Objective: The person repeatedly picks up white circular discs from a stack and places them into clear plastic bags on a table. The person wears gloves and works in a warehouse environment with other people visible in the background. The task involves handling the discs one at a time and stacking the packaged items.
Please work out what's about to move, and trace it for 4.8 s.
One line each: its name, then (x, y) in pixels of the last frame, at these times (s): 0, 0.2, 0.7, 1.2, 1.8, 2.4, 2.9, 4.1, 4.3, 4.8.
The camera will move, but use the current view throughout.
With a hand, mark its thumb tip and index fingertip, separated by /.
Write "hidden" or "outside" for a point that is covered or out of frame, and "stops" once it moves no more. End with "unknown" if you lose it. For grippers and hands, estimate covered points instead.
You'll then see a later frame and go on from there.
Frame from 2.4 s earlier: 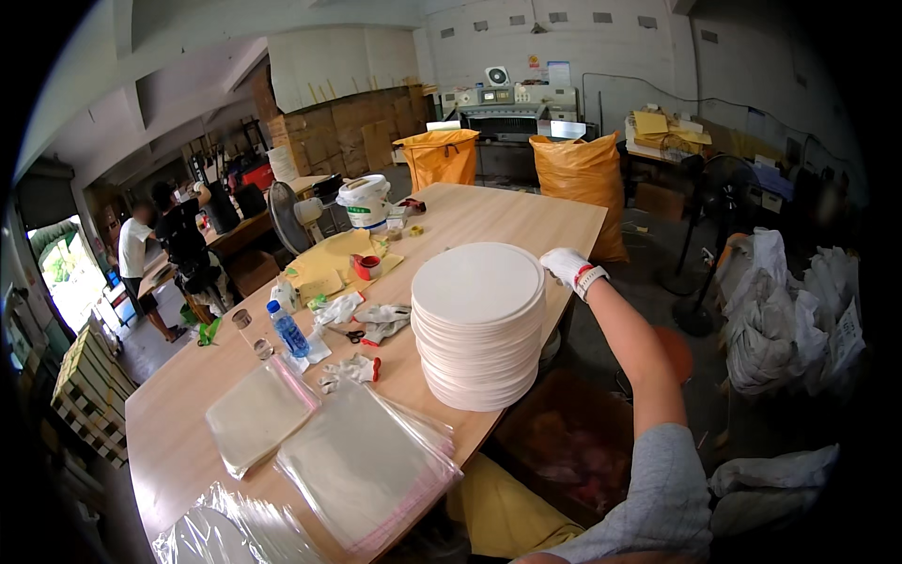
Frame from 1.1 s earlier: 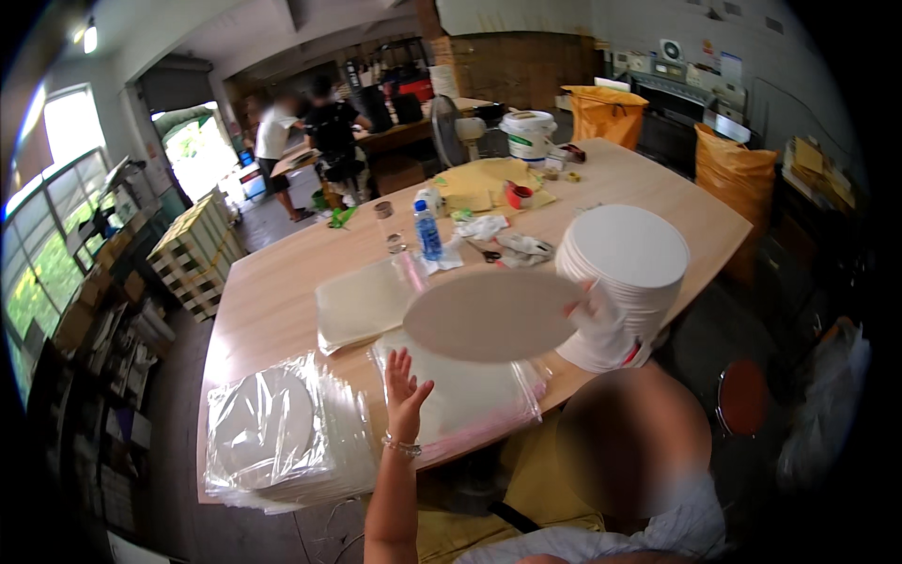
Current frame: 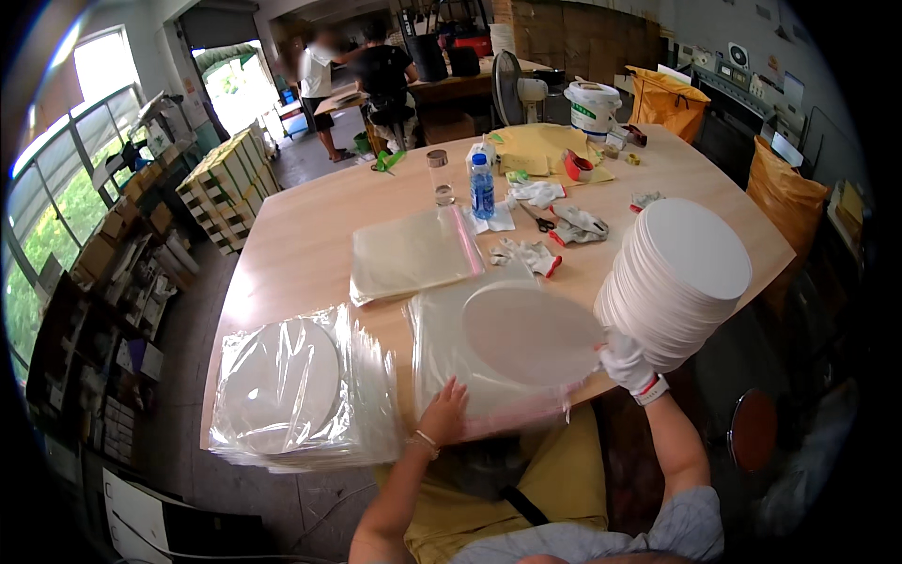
white circular disc: (533, 334) (574, 374) (529, 430) (537, 377) (514, 369) (502, 359) (502, 359) (498, 364) (501, 365) (505, 379)
clear plastic bag: (479, 355) (476, 350) (493, 335) (484, 343) (493, 352) stops
left hand: (460, 406)/(457, 385) (466, 397)/(464, 392) (469, 379)/(467, 372) (475, 379)/(479, 377) (520, 442)/(522, 437) (500, 456)/(499, 446) (472, 458)/(485, 457) (437, 469)/(425, 454) (456, 459)/(461, 448) (445, 435)/(447, 446)
right hand: (598, 353)/(596, 348) (632, 390)/(624, 380) (585, 444)/(581, 441) (570, 419)/(573, 407) (538, 418)/(538, 409) (539, 428)/(529, 420) (545, 420)/(545, 418) (579, 404)/(581, 402) (583, 404)/(583, 401) (581, 392)/(583, 393)

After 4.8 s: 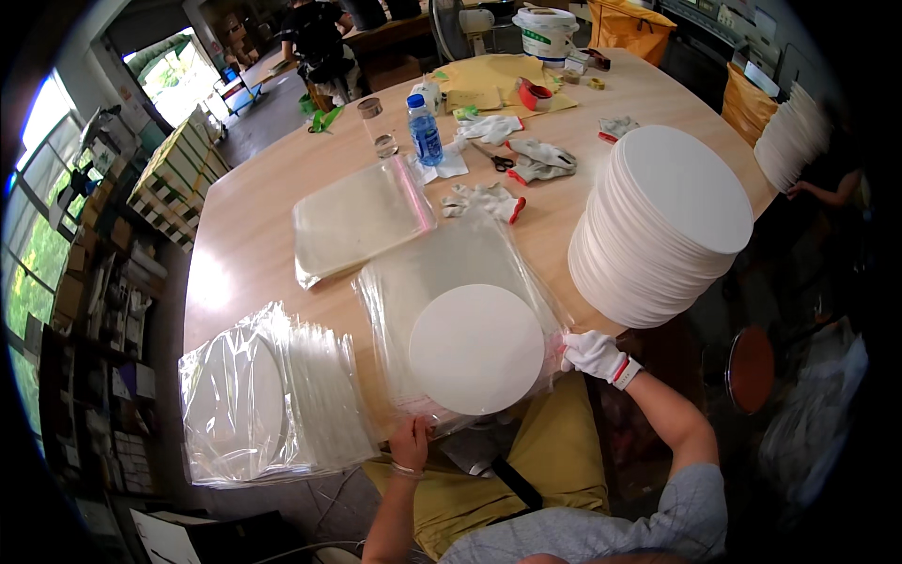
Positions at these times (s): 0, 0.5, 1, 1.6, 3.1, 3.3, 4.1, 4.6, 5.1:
white circular disc: (476, 348) (477, 349) (446, 365) (443, 367) (231, 400) (217, 414) (232, 406) stops
clear plastic bag: (458, 324) (460, 326) (448, 340) (446, 340) (246, 401) (235, 413) stops
white circular disc: (686, 189) (686, 189) (686, 189) (686, 189) (686, 189) (686, 189) (699, 186) (698, 169) (509, 313)
left hand: (421, 418)/(426, 428) (421, 405)/(416, 416) (447, 438)/(417, 418) (435, 427)/(439, 428) (248, 435)/(235, 418) (229, 451)/(200, 431) (339, 500)/(330, 481) (411, 499)/(413, 487) (437, 346)/(405, 317)
right hand: (564, 354)/(566, 354) (559, 345)/(567, 349) (554, 371)/(554, 385) (551, 382)/(551, 391) (403, 374)/(396, 375) (585, 325)/(576, 323) (749, 222)/(742, 233) (743, 190)/(746, 183) (608, 293)/(613, 273)

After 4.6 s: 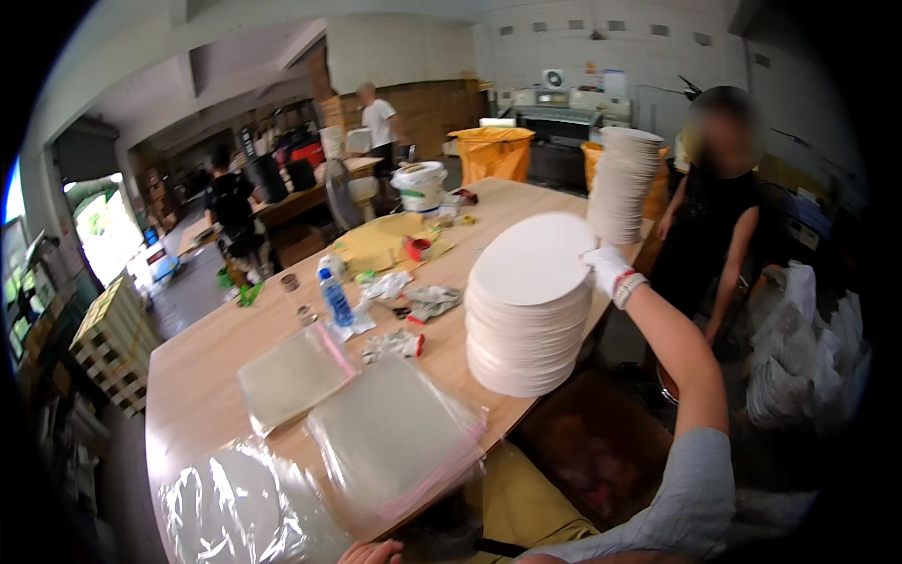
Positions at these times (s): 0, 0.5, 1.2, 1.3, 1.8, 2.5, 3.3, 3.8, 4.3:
white circular disc: (534, 259) (414, 399) (445, 414) (472, 415) (499, 481) (456, 469) (435, 441) (408, 442) (399, 432)
clear plastic bag: (395, 439) (395, 439) (395, 439) (395, 439) (389, 431) (385, 433) (376, 433) (387, 437) (385, 431)
left hand: (397, 555)/(393, 540) (380, 445)/(351, 431) (409, 478)/(383, 454) (425, 483)/(401, 463) (425, 475)/(415, 477) (402, 474)/(398, 472) (453, 465)/(452, 459) (470, 505)/(470, 501) (471, 513)/(469, 510)
right hand: (581, 254)/(583, 247) (495, 372)/(493, 357) (519, 419)/(512, 416) (544, 420)/(534, 403) (570, 470)/(556, 465) (518, 458)/(509, 454) (510, 460)/(507, 453) (471, 471)/(469, 467) (468, 466)/(457, 467)

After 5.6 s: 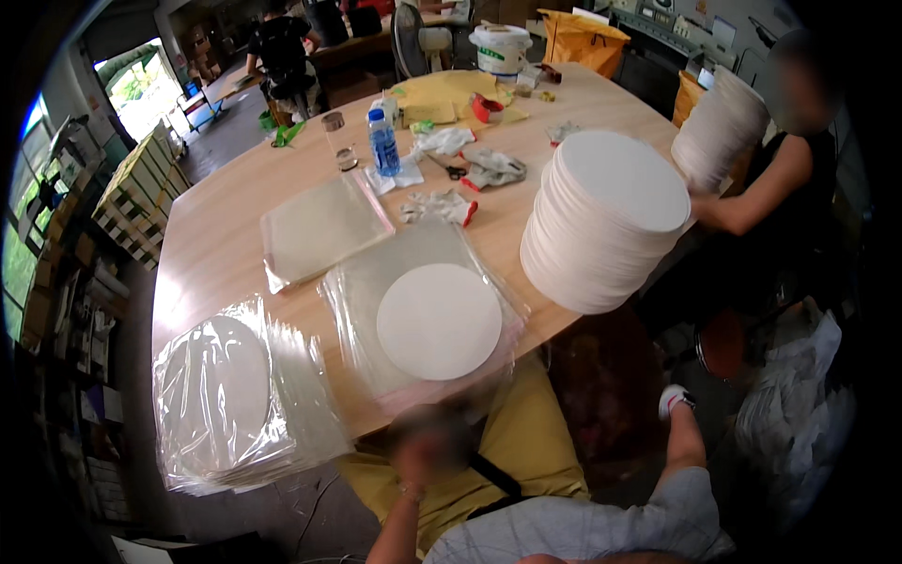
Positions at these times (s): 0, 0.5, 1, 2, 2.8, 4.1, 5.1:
white circular disc: (438, 321) (419, 326) (417, 331) (426, 338) (438, 351) (441, 352) (438, 343)
left hand: (430, 448)/(430, 442) (408, 439)/(410, 429) (409, 444)/(409, 440) (404, 436)/(410, 433) (389, 425)/(392, 429) (390, 420)/(386, 426) (429, 402)/(433, 400)
right hand: (650, 375)/(651, 365) (535, 349)/(534, 346) (559, 363)/(558, 342) (526, 357)/(526, 359) (526, 345)/(526, 351) (511, 336)/(522, 340) (529, 337)/(526, 342)

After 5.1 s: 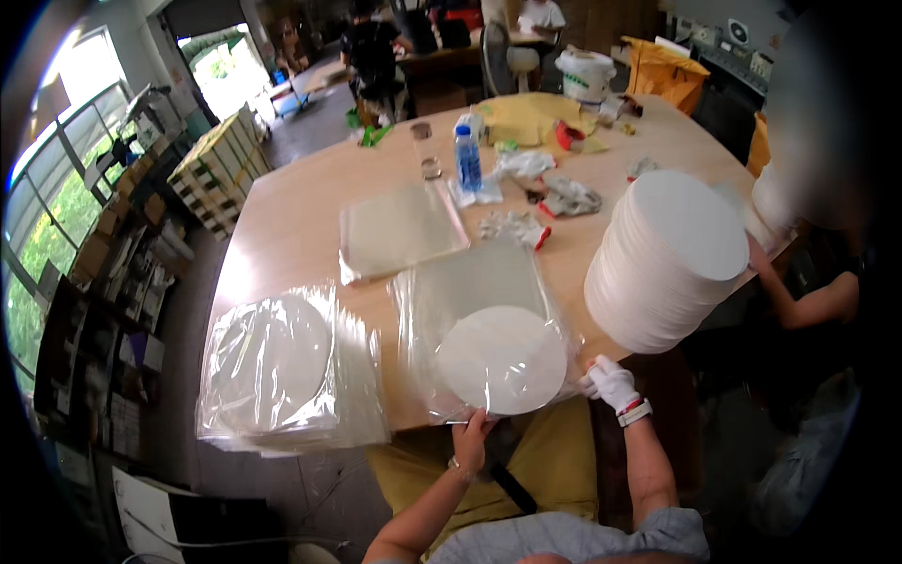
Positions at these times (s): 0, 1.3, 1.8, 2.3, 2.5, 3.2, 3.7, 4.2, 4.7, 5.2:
white circular disc: (502, 360) (266, 363) stops
clear plastic bag: (490, 343) (278, 369) (286, 367) (273, 368) stops
white circular disc: (689, 224) (689, 224) (689, 224) (680, 221) (684, 225) (564, 259) (487, 340) (577, 362) (533, 420) (525, 357)
left hand: (478, 412)/(482, 410) (277, 385)/(264, 361) (229, 400)/(216, 391) (224, 444)/(204, 429) (261, 462)/(249, 446) (469, 347)/(437, 307) (444, 360)/(424, 349) (458, 377)/(458, 369) (466, 352)/(462, 348) (443, 339)/(446, 342)
right hand: (588, 370)/(584, 374) (337, 367)/(323, 358) (697, 296)/(700, 295) (743, 268)/(739, 273) (753, 254)/(748, 252) (662, 279)/(661, 264) (549, 341)/(546, 321) (635, 380)/(625, 367) (592, 431)/(583, 423) (567, 398)/(566, 389)

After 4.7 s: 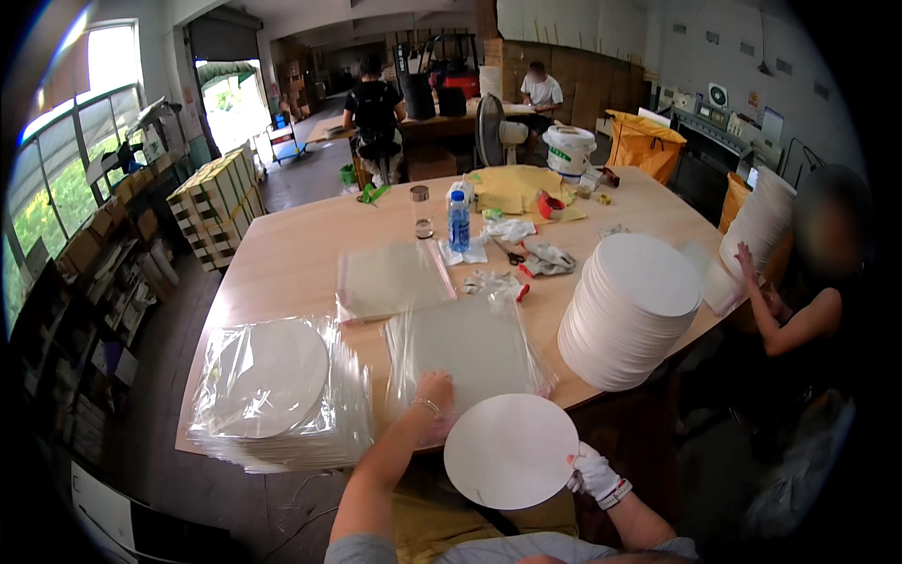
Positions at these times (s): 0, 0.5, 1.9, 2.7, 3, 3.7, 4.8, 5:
white circular disc: (512, 451) (503, 395) (483, 368) (487, 374) (489, 374) (490, 371) (490, 382) (490, 383)
left hand: (450, 390)/(446, 387) (431, 375)/(432, 379) (452, 459)/(457, 456) (440, 471)/(455, 470) (435, 467)/(452, 469) (441, 465)/(449, 452) (422, 440)/(424, 449) (424, 439)/(424, 448)
right hand: (568, 456)/(560, 450) (544, 429)/(542, 420) (522, 446)/(514, 447) (466, 477)/(469, 472) (653, 499)/(660, 488) (561, 420)/(559, 418) (558, 396)/(559, 403) (553, 398)/(561, 403)

